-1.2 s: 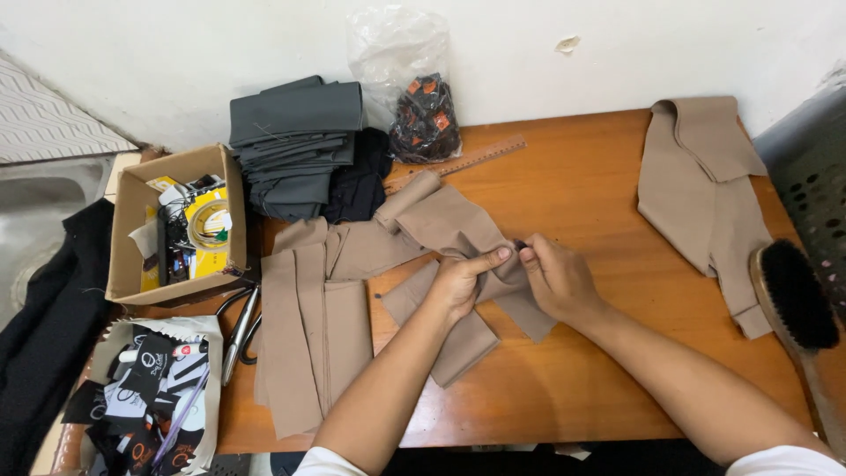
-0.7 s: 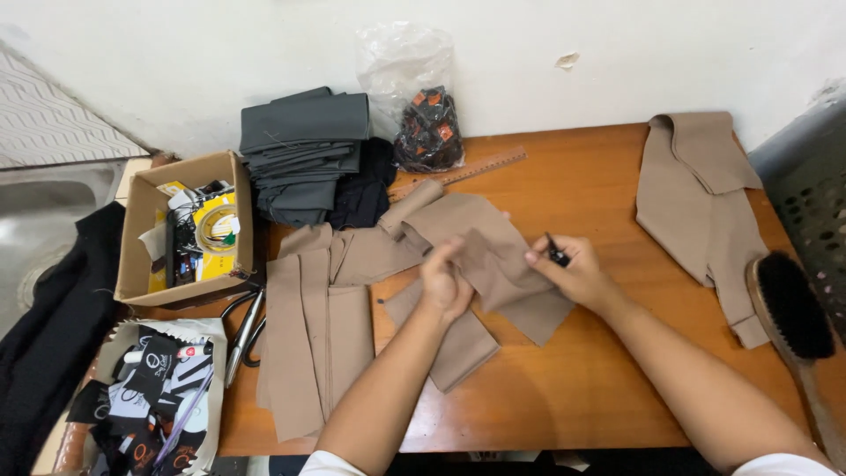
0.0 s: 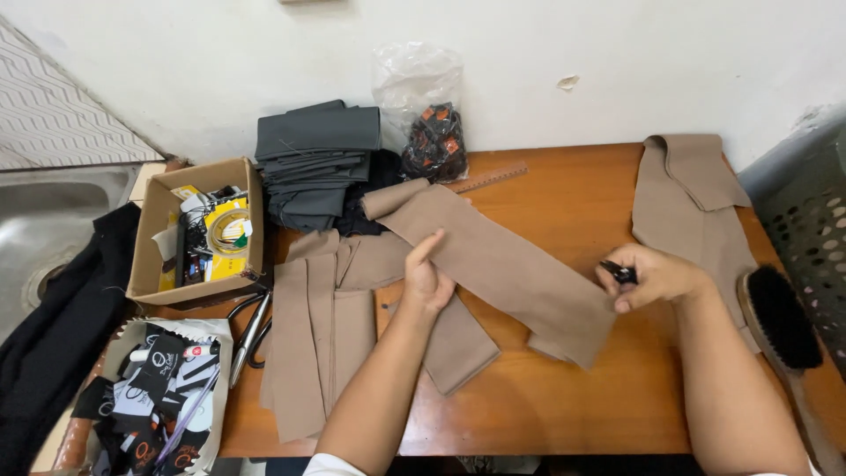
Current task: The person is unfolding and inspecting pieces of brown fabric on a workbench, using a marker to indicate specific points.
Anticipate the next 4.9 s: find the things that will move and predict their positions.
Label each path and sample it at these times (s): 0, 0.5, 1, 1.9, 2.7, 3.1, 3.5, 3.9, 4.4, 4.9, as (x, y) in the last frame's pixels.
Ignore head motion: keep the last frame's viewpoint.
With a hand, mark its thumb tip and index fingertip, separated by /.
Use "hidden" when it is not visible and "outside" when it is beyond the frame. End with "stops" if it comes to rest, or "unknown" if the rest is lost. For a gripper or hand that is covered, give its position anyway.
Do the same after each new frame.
long brown fabric strip with rolled end: (500, 267) (514, 271) (519, 284) (518, 286) (519, 283) (516, 286) (519, 286) (511, 281) (510, 287) (506, 290)
black thread snips: (619, 272) (582, 245) (570, 249) (581, 244) (580, 244) (579, 242) (578, 241) (575, 255) (542, 276) (550, 261)
left hand: (443, 233)/(451, 225) (507, 266)/(509, 254) (520, 298)/(532, 284) (498, 278)/(505, 259) (501, 285)/(497, 254) (485, 286)/(489, 264) (478, 286)/(497, 265) (494, 266)/(482, 247) (512, 258)/(491, 231) (514, 259)/(489, 236)
right hand: (613, 314)/(626, 292) (550, 248)/(546, 237) (541, 263)/(543, 254) (557, 250)/(561, 260) (553, 254)/(552, 253) (554, 249)/(553, 247) (552, 243)/(551, 243) (577, 230)/(557, 259) (535, 252)/(520, 273) (529, 272)/(528, 266)

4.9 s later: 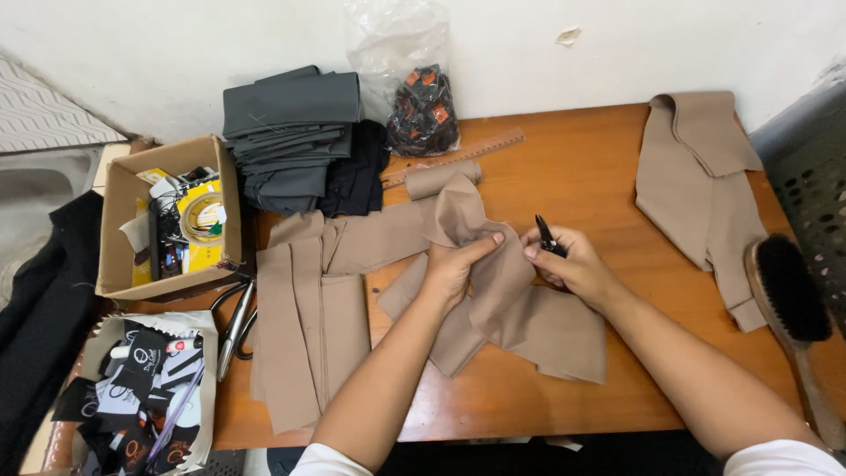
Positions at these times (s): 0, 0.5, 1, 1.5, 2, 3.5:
black thread snips: (549, 239) (561, 226) (560, 240) (533, 256) (530, 257) (531, 249)
left hand: (510, 238)/(483, 213) (514, 247)/(489, 220) (511, 225)/(469, 211) (526, 228)/(494, 219) (520, 239)/(491, 226) (516, 241)/(488, 220)
right hand: (526, 253)/(525, 245) (538, 235)/(536, 232) (561, 211)/(537, 236) (529, 238)/(523, 265) (528, 242)/(526, 269) (500, 252)/(505, 250)

